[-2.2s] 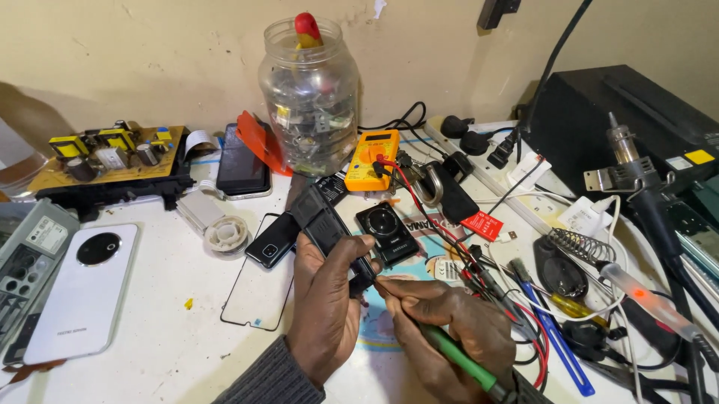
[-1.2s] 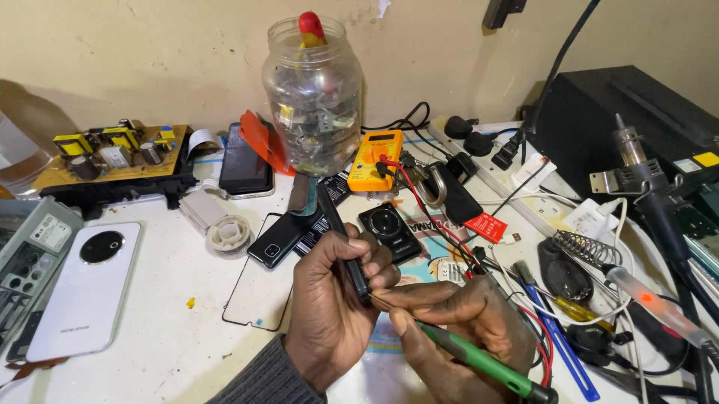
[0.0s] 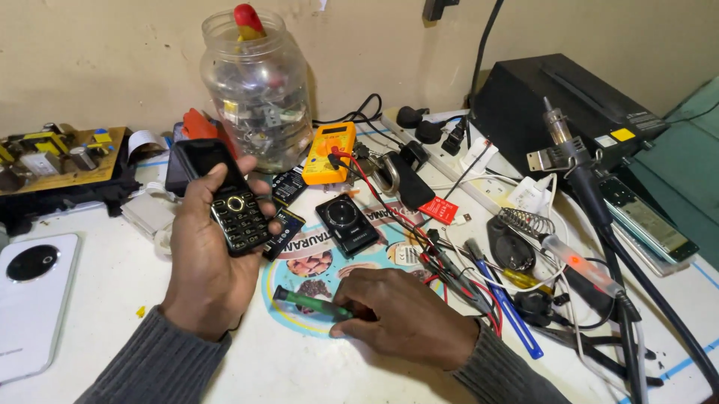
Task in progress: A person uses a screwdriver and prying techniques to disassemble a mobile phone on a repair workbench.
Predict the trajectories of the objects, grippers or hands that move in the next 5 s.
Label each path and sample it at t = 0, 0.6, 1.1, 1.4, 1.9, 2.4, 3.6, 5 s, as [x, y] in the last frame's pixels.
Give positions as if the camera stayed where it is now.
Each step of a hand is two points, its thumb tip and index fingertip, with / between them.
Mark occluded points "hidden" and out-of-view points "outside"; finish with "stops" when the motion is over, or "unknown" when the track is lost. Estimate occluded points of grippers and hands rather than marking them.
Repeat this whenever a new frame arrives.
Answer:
black keypad phone body with circuit board: [222, 195] [212, 192] [229, 199] [226, 196] [66, 134] [63, 135] [305, 223] [318, 240]
green screwdriver: [318, 305] [322, 327] stops
black phone back cover with round camera ring: [346, 223] [346, 223] [346, 223] [346, 223] [346, 223] [338, 220] [242, 288] [242, 288]
small metal prying tool: hidden outside hidden hidden hidden hidden [359, 223] [382, 186]
left hand: [221, 172]/[251, 163] [217, 162]/[243, 156] [244, 175]/[258, 164] [235, 167]/[256, 165] outside/[101, 96] outside/[94, 97] [273, 190]/[341, 183] [341, 230]/[328, 192]
right hand: [335, 333]/[340, 311] [494, 323]/[487, 316] [422, 375]/[421, 369] [414, 363]/[420, 364] [458, 323]/[441, 305] [330, 243]/[354, 225] [386, 238]/[371, 232] [392, 194]/[392, 188]

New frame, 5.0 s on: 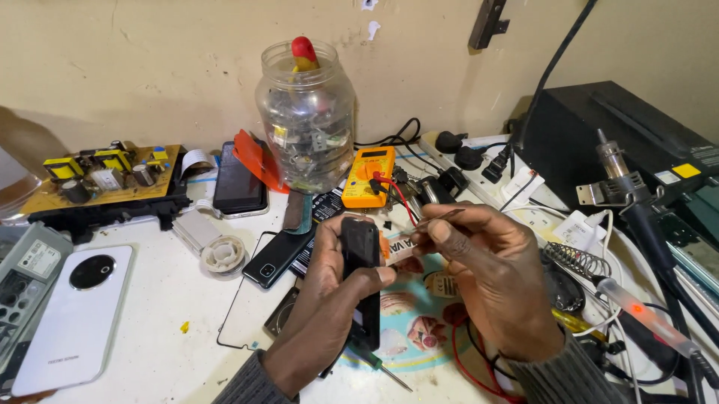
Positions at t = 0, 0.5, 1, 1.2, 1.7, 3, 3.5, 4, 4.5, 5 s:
black keypad phone body with circuit board: [361, 269] [365, 263] [366, 265] [367, 266] [369, 271] [364, 278] [356, 266] [343, 272] [338, 273] [335, 267]
small metal prying tool: [433, 222] [425, 279] [426, 280] [425, 281] [404, 284] [385, 274] [384, 280] [393, 248] [383, 264] [401, 259]
black phone front cover: hidden hidden hidden hidden hidden hidden hidden [354, 273] [367, 248] [388, 247]
left hand: [386, 262]/[371, 220] [395, 294]/[369, 251] [398, 296]/[368, 254] [392, 298]/[368, 256] [388, 301]/[373, 261] [368, 258]/[347, 228] [371, 259]/[350, 217] [323, 244]/[341, 206] [322, 254]/[337, 203] [298, 240]/[330, 195]
right hand: [439, 228]/[438, 222] [415, 280]/[438, 279] [417, 282]/[443, 284] [416, 283]/[446, 288] [407, 287]/[442, 296] [393, 275]/[409, 276] [383, 288]/[395, 298] [387, 263]/[392, 231] [367, 277]/[371, 252] [391, 273]/[400, 237]

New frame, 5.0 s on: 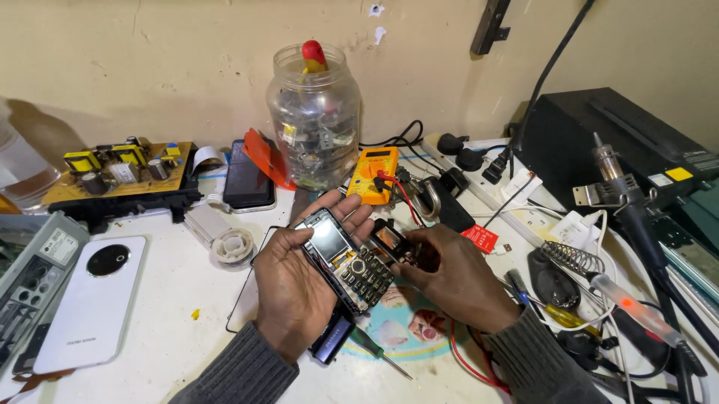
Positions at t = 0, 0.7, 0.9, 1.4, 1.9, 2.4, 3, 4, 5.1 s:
black keypad phone body with circuit board: [343, 259] [333, 260] [318, 251] [336, 251] [365, 247] [383, 245] [394, 257] [353, 241] [337, 240]
small metal prying tool: [405, 253] [427, 248] [433, 246] [434, 243] [435, 239] [436, 236] hidden [422, 224] [396, 263]
black phone front cover: [392, 244] [431, 273] stops
black rubber keypad: [365, 276] [364, 273] [400, 257] [396, 298] stops
left hand: [309, 233]/[338, 192] [302, 227]/[329, 197] [280, 219]/[307, 194] [301, 218]/[323, 194] [334, 216]/[339, 208] [382, 258]/[366, 209] [390, 273]/[378, 217] [359, 251]/[341, 211] [362, 239]/[318, 214]
right hand: [394, 268]/[403, 234] [381, 273]/[387, 265] [408, 252]/[415, 249] [397, 256]/[393, 255] [399, 252]/[393, 242] [416, 237]/[415, 227] [418, 242]/[414, 224] [419, 236]/[437, 216] [383, 273]/[399, 269]

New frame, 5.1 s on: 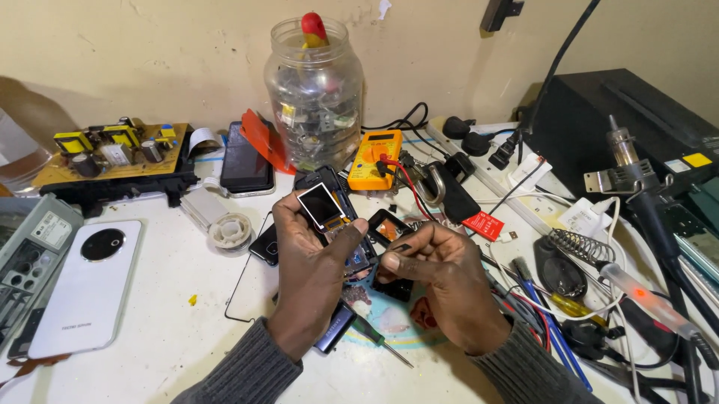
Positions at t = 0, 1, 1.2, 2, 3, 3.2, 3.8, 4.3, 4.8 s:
black keypad phone body with circuit board: [336, 224] [391, 238] [388, 254] [385, 263] [392, 267] [384, 254] [399, 236] [402, 243] [407, 257]
small metal prying tool: [398, 249] [439, 211] [432, 215] [424, 219] [443, 220] [452, 213] hidden hidden hidden
left hand: [362, 223]/[317, 197] [384, 215]/[405, 223] [391, 230]/[408, 235] [368, 214]/[409, 246] [374, 217]/[421, 248] [374, 217]/[402, 222] [408, 245]/[390, 219] [409, 253]/[402, 232] [422, 278]/[414, 242]
right hand: [384, 259]/[401, 255] [431, 220]/[450, 217] [424, 227]/[440, 221] [433, 225]/[456, 227] [435, 224]/[449, 228] [445, 216]/[471, 220] [426, 235]/[417, 208] [431, 216]/[433, 225] [429, 231]/[431, 233]

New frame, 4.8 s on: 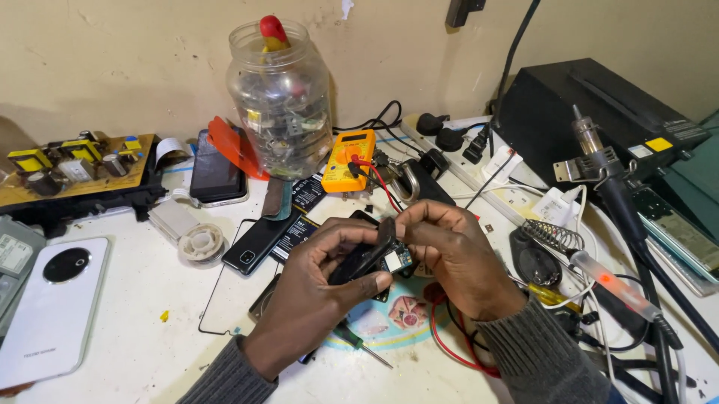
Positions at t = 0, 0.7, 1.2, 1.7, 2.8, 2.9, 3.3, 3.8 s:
black keypad phone body with circuit board: [376, 256] [381, 248] [383, 243] [374, 243] [341, 242] [340, 243] [348, 244] [348, 247]
left hand: [390, 276]/[382, 240] [369, 272]/[367, 210] [352, 266]/[360, 180] [346, 251]/[334, 214] [342, 232]/[331, 211] [342, 233]/[332, 212] [344, 236]/[330, 206] [351, 242]/[340, 207]
right hand: [398, 228]/[400, 230] [409, 215]/[412, 220] [411, 224]/[400, 213] [404, 234]/[394, 232] [398, 272]/[364, 264] [398, 276]/[364, 266] [395, 268]/[385, 262] [648, 289]/[652, 249]

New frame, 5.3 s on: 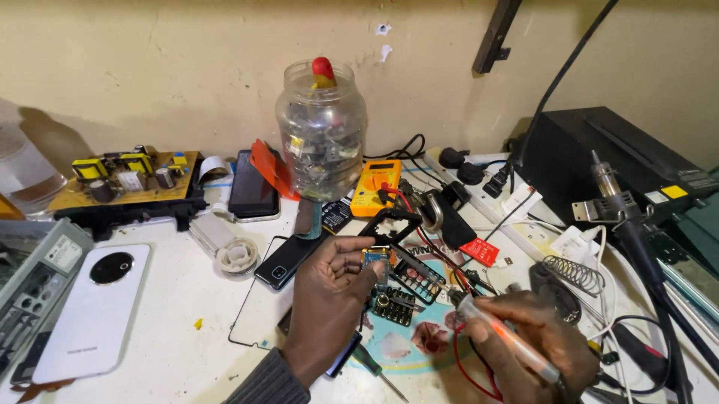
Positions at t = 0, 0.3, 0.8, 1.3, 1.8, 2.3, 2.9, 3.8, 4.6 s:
black keypad phone body with circuit board: [376, 261] [379, 264] [382, 268] [383, 271] [392, 272] [459, 313] [491, 346] [484, 334] [429, 292]
soldering iron with translucent glowing handle: [508, 338] [518, 339] [521, 349] [534, 350] [564, 307] [544, 310] [553, 339] [548, 330] [534, 317]
left hand: [385, 264]/[375, 243] [385, 266]/[377, 244] [385, 269]/[380, 245] [387, 270]/[380, 245] [391, 265]/[391, 240] [456, 303]/[454, 265] [496, 334]/[488, 288] [447, 341]/[483, 285] [419, 273]/[405, 300]
right hand: [474, 316]/[485, 303] [482, 319]/[487, 301] [485, 331]/[486, 309] [507, 334]/[499, 311] [564, 297]/[546, 268] [491, 325]/[515, 270] [499, 336]/[512, 294] [503, 331]/[510, 289] [494, 311]/[485, 284]

